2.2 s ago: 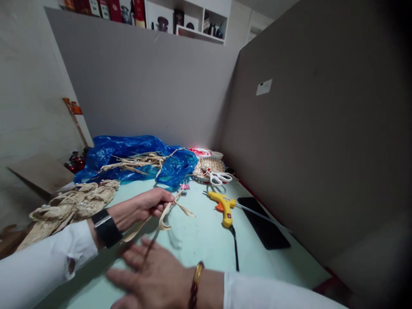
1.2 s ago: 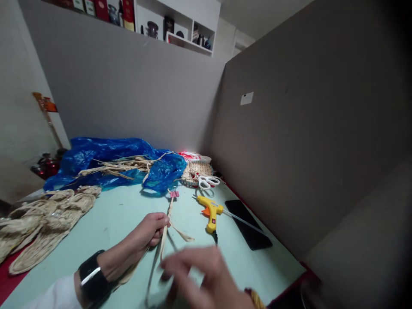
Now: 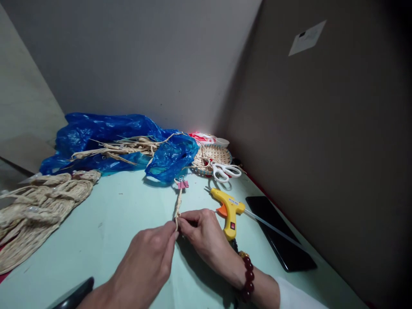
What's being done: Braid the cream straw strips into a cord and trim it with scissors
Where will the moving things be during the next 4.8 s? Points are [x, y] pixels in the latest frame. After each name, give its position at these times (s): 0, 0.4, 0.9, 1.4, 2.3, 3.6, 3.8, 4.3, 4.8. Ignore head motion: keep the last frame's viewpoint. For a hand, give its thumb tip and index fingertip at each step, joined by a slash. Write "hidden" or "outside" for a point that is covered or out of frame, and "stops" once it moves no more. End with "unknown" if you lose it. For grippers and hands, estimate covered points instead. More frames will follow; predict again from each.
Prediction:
left hand: [177, 234]/[176, 246] [182, 245]/[180, 254] [181, 218]/[176, 226] [177, 220]/[171, 231] [178, 227]/[176, 232] [179, 221]/[172, 233] [176, 228]/[168, 236] [176, 221]/[167, 235] [177, 231]/[170, 237]
right hand: [182, 223]/[194, 235] [176, 221]/[173, 235] [182, 225]/[185, 244] [177, 261]/[170, 255] [179, 224]/[180, 241] [177, 228]/[175, 244] [182, 228]/[181, 241] [176, 248]/[168, 252] [172, 228]/[173, 240]

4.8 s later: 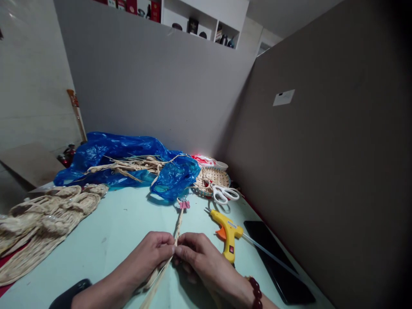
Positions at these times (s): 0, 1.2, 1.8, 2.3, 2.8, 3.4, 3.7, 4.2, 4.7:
cream straw braid: [177, 237] [179, 238] [176, 242] [176, 237] [176, 242] [177, 238] [177, 242] [176, 243] [171, 248]
left hand: [179, 250]/[172, 256] [180, 236]/[174, 252] [178, 251]/[168, 259] [179, 248]/[170, 261] [178, 258]/[168, 273] [175, 282]/[171, 301] [180, 247]/[173, 257] [179, 257]/[172, 271] [176, 254]/[171, 272]
right hand: [175, 246]/[175, 259] [179, 244]/[175, 261] [182, 258]/[186, 273] [164, 275]/[171, 272] [176, 253]/[178, 267] [175, 260]/[175, 260] [175, 253]/[177, 253] [176, 277]/[176, 285] [176, 253]/[176, 252]

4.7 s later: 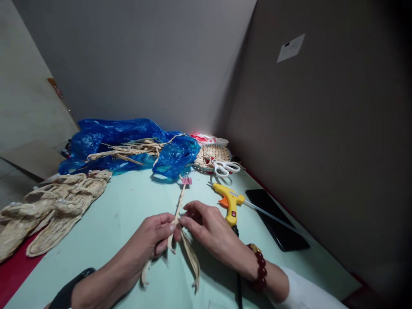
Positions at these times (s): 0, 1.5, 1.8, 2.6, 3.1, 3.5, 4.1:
left hand: [181, 221]/[179, 235] [173, 221]/[171, 231] [183, 222]/[177, 234] [181, 225]/[177, 239] [185, 226]/[179, 239] [179, 230]/[176, 247] [173, 253]/[185, 261]
right hand: [181, 219]/[181, 219] [178, 226]/[182, 226] [180, 227]/[181, 228] [178, 264]/[175, 247] [174, 231]/[178, 236] [182, 226]/[180, 237] [183, 229]/[181, 235]

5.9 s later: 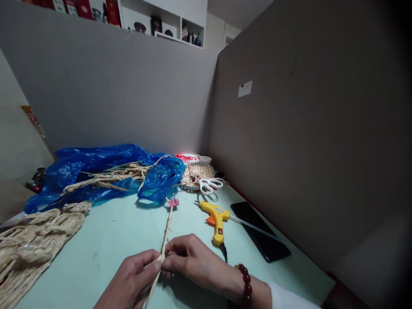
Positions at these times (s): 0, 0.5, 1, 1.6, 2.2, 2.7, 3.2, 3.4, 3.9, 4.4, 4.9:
cream straw braid: [166, 239] [169, 237] [166, 238] [166, 247] [164, 248] [161, 247] [166, 241] [167, 239] [166, 245] stops
right hand: [163, 266]/[163, 272] [175, 261]/[170, 268] [159, 267]/[165, 264] [174, 266]/[175, 281] [162, 299]/[165, 307] [172, 272]/[167, 275] [163, 265]/[166, 270] [168, 265]/[169, 269] [164, 270]/[168, 265] [164, 272]/[169, 265] [166, 274]/[169, 272]

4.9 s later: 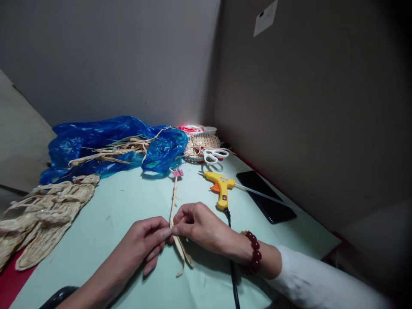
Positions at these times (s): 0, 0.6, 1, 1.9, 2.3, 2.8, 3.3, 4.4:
cream straw braid: [173, 209] [172, 207] [171, 208] [168, 213] [169, 210] [171, 210] [171, 210] [166, 219]
left hand: [175, 227]/[170, 241] [173, 232]/[162, 245] [175, 230]/[168, 242] [166, 238]/[164, 263] [166, 250]/[175, 258] [174, 230]/[171, 242] [169, 236]/[157, 253] [172, 240]/[169, 253]
right hand: [171, 232]/[174, 231] [176, 238]/[178, 247] [167, 255]/[173, 258] [174, 233]/[171, 242] [168, 236]/[170, 243] [174, 237]/[171, 250] [173, 247]/[177, 251] [168, 237]/[167, 250]

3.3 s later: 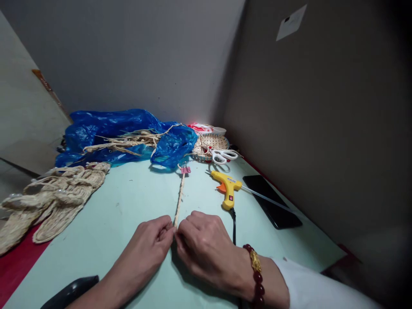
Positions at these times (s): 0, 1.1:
cream straw braid: [179, 203] [175, 212]
left hand: [176, 228]/[165, 242] [180, 231]/[175, 243]
right hand: [181, 238]/[183, 243] [177, 228]/[175, 240]

